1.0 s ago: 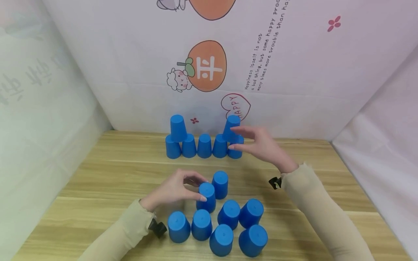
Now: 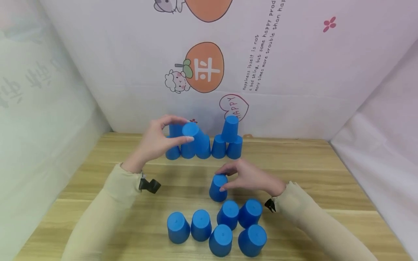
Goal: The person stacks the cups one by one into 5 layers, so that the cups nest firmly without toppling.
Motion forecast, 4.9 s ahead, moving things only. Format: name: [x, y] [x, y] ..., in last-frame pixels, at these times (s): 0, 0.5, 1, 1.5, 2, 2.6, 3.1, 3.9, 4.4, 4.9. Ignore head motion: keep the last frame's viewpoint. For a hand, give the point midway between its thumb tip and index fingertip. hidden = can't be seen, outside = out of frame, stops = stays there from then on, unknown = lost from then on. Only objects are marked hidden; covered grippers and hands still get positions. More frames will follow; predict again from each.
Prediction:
blue plastic cup: [193, 137] [190, 103] [192, 110] [194, 128] stops
blue plastic cup: [178, 227] [178, 227] [178, 227] [178, 227] [178, 227] [178, 227] [178, 227] [178, 227] [178, 226] [179, 216]
left hand: [193, 130] [188, 93] [192, 101] [197, 120] [197, 120] [196, 119] [197, 157] [188, 211] [185, 219] [185, 213]

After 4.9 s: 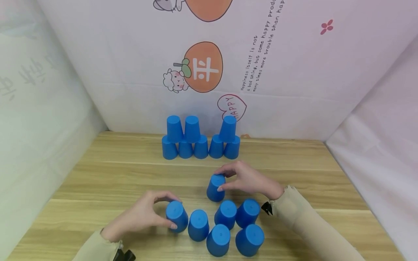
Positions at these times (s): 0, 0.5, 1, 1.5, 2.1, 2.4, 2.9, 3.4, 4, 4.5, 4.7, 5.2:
blue plastic cup: [216, 185] [216, 182] [215, 143] [215, 110] [210, 128] stops
blue plastic cup: [177, 216] [178, 207] [177, 207] [177, 206] [177, 206] [177, 206] [177, 206] [177, 206] [178, 206] [178, 206] [178, 206] [178, 189]
left hand: [183, 213] [184, 203] stops

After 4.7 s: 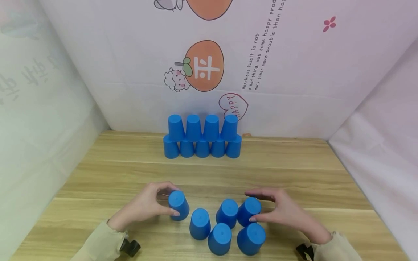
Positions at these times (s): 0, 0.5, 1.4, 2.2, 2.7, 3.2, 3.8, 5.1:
blue plastic cup: [179, 205] [179, 188] [179, 156] [184, 105] stops
blue plastic cup: [250, 211] [250, 210] [250, 210] [250, 210] [249, 210] [249, 210] [250, 210] [242, 162]
right hand: [253, 205] [252, 212] [252, 213] [253, 213] [252, 213] [252, 213] [252, 213] [246, 160]

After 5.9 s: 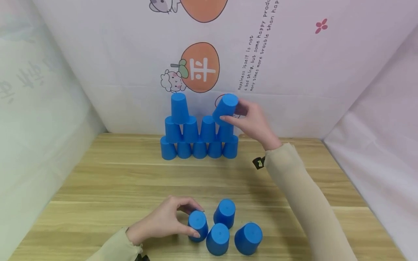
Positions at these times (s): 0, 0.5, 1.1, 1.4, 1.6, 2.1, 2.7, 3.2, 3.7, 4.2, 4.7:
blue plastic cup: [198, 225] [198, 226] [198, 226] [198, 226] [198, 226] [198, 226] [198, 226] [197, 221] [193, 169] [190, 102] [192, 72]
right hand: [228, 109] [224, 105] [225, 105] [236, 106] [239, 119] [236, 165] [228, 206] [228, 208] stops

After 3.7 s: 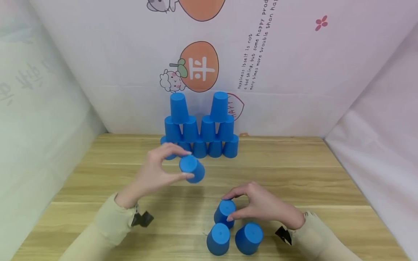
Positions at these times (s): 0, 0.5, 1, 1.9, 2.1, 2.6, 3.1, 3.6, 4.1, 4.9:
blue plastic cup: [192, 169] [189, 101] [191, 72] [199, 107] stops
left hand: [195, 165] [189, 90] [192, 59] [206, 95] [206, 96] [207, 90] [211, 148] [212, 187] [219, 222] [224, 232]

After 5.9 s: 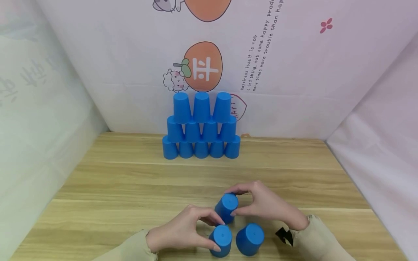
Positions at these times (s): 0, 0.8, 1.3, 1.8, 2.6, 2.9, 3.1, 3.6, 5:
blue plastic cup: [227, 208] [228, 150] [227, 84] [218, 77] [213, 80] stops
blue plastic cup: [221, 241] [221, 241] [221, 241] [221, 241] [221, 240] [219, 237] [213, 223] [200, 177] [182, 75]
left hand: [226, 234] [226, 234] [226, 234] [226, 234] [226, 234] [224, 230] [217, 216] [200, 170] [184, 61]
right hand: [232, 203] [238, 145] [236, 75] [225, 62] [218, 67] [219, 67] [220, 69] [231, 78] [253, 222]

